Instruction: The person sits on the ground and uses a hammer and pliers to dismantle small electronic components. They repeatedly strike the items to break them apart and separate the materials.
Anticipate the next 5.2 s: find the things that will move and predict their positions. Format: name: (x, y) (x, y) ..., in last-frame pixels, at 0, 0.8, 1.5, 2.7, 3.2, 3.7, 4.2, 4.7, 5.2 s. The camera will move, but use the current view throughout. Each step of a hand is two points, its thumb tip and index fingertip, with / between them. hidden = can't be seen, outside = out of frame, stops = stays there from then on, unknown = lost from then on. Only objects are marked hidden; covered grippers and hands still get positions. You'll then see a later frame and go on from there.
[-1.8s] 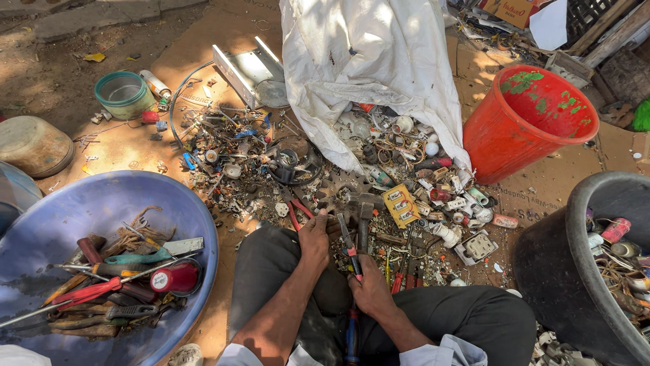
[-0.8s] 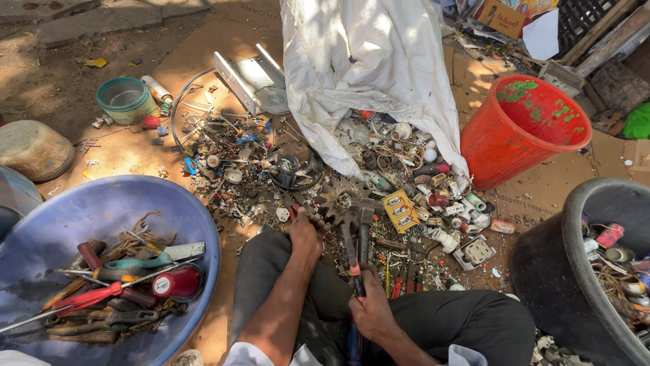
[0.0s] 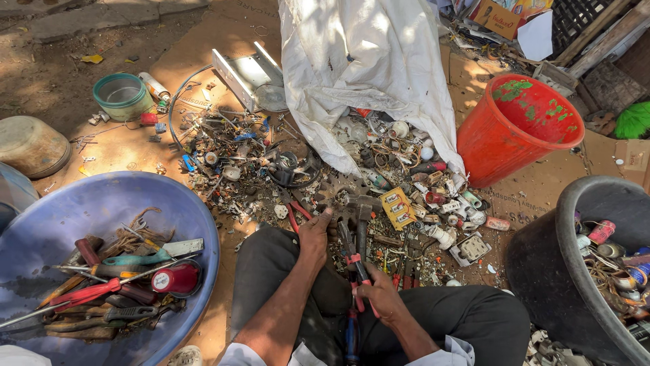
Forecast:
black and red handled pliers: (353, 258) (353, 258) (350, 265) (361, 273) (349, 259) (367, 254) (382, 251) (366, 254) (366, 254)
small metal scrap piece: (333, 218) (335, 219) (333, 228) (343, 228) hidden hidden hidden hidden hidden
left hand: (329, 211)/(333, 221) (336, 215)/(337, 226) (324, 215)/(328, 221) (340, 225)/(343, 219) (631, 353)/(631, 365) (488, 282)/(487, 286) (319, 213)/(317, 206) (314, 220)/(313, 210) (326, 206)/(323, 202)
right hand: (356, 291)/(350, 270) (353, 288)/(351, 275) (348, 296)/(349, 287) (362, 290)/(360, 279) (368, 304)/(367, 298) unknown

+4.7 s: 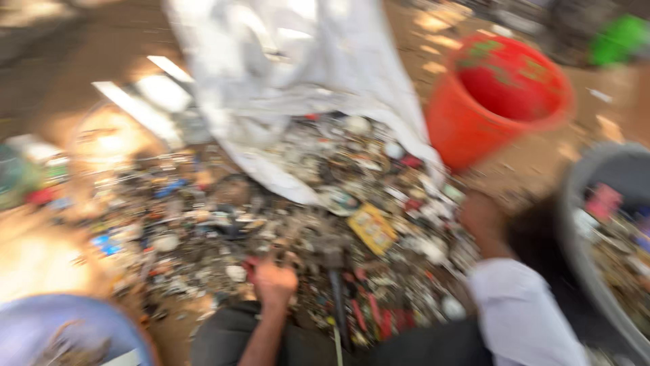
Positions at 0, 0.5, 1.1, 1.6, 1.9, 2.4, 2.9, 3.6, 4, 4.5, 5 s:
steel hammer: (334, 280) (334, 280) (334, 280) (332, 282) (328, 281) (378, 314) (381, 280) (374, 293) (342, 269) (348, 260) (344, 258)
orange and white cylindrical capacitor: (499, 221) (492, 216) (306, 280) (287, 263) (295, 263) (296, 258) (296, 259) (295, 260) (297, 263) (296, 264) (304, 257)
left hand: (289, 262)/(285, 251) (294, 254)/(291, 248) (311, 290)/(299, 270) (294, 271)/(281, 255) (296, 275)/(287, 265) (292, 275)/(287, 269) (295, 274)/(288, 262) (293, 272)/(287, 262) (290, 276)/(285, 259) (292, 281)/(284, 266) (300, 272)/(298, 275)
right hand: (492, 209)/(505, 202) (484, 210)/(504, 202) (344, 280)/(357, 268) (329, 300)/(336, 298) (335, 279)/(331, 285) (353, 313)/(347, 288) (352, 291)/(346, 283) (345, 300)/(340, 291) (339, 290)/(347, 280) (344, 282)/(352, 280) (334, 278)/(345, 274)

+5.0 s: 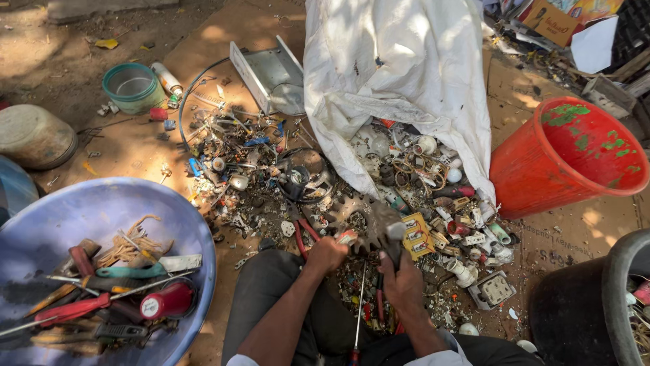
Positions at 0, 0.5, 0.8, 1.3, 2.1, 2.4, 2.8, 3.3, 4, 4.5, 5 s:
steel hammer: (390, 244) (385, 243) (388, 260) (416, 275) stops
orange and white cylindrical capacitor: (345, 238) (340, 231) (334, 231) (380, 262) hidden hidden hidden hidden hidden hidden hidden
dark cylindrical component with metal tip: (453, 191) (453, 191) (453, 191) (453, 191) (453, 191) (453, 191) (453, 191) (453, 191) (455, 190) (392, 283) (382, 298)
left hand: (338, 251)/(334, 254) (341, 242)/(339, 247) (335, 248)/(336, 227) (374, 279)/(375, 260) (368, 211)/(366, 217) (297, 177)/(296, 175) (375, 240)/(375, 239) (369, 224)/(364, 209) (372, 224)/(366, 212) (382, 281)/(385, 270) (369, 305)/(371, 295)
right hand: (382, 256)/(388, 258) (376, 257)/(377, 263) (372, 272)/(377, 276) (374, 278)/(380, 264) (470, 263)/(469, 258) (451, 250)/(452, 248) (443, 246)/(448, 242) (459, 208)/(463, 200) (456, 190)/(460, 180) (397, 292)/(404, 272) (395, 300)/(396, 286)

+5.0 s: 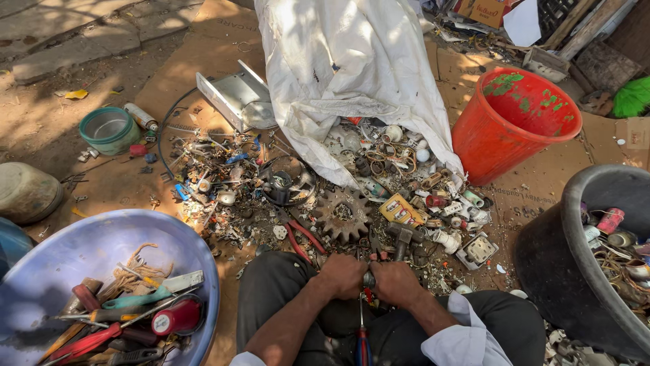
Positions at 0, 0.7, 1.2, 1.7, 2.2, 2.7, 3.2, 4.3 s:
steel hammer: (400, 251) (400, 251) (400, 251) (405, 254) (374, 235) (465, 239) (376, 223) (348, 230)
dark cylindrical component with metal tip: (368, 279) (346, 236) (328, 231) (326, 228) (326, 227) (328, 221) (327, 225) hidden
left hand: (353, 284)/(354, 274) (352, 251)/(340, 231) (329, 249)/(319, 237) (320, 242)/(313, 235) (321, 237)/(313, 234) (322, 236)/(312, 231) (323, 234)/(316, 232) (323, 234)/(316, 223)
right hand: (376, 274)/(375, 262) (394, 254)/(396, 244) (417, 257)/(420, 251) (399, 245)/(398, 251) (366, 249)/(372, 243) (420, 256)/(402, 235) (373, 241)/(372, 249) (348, 246)/(356, 251)

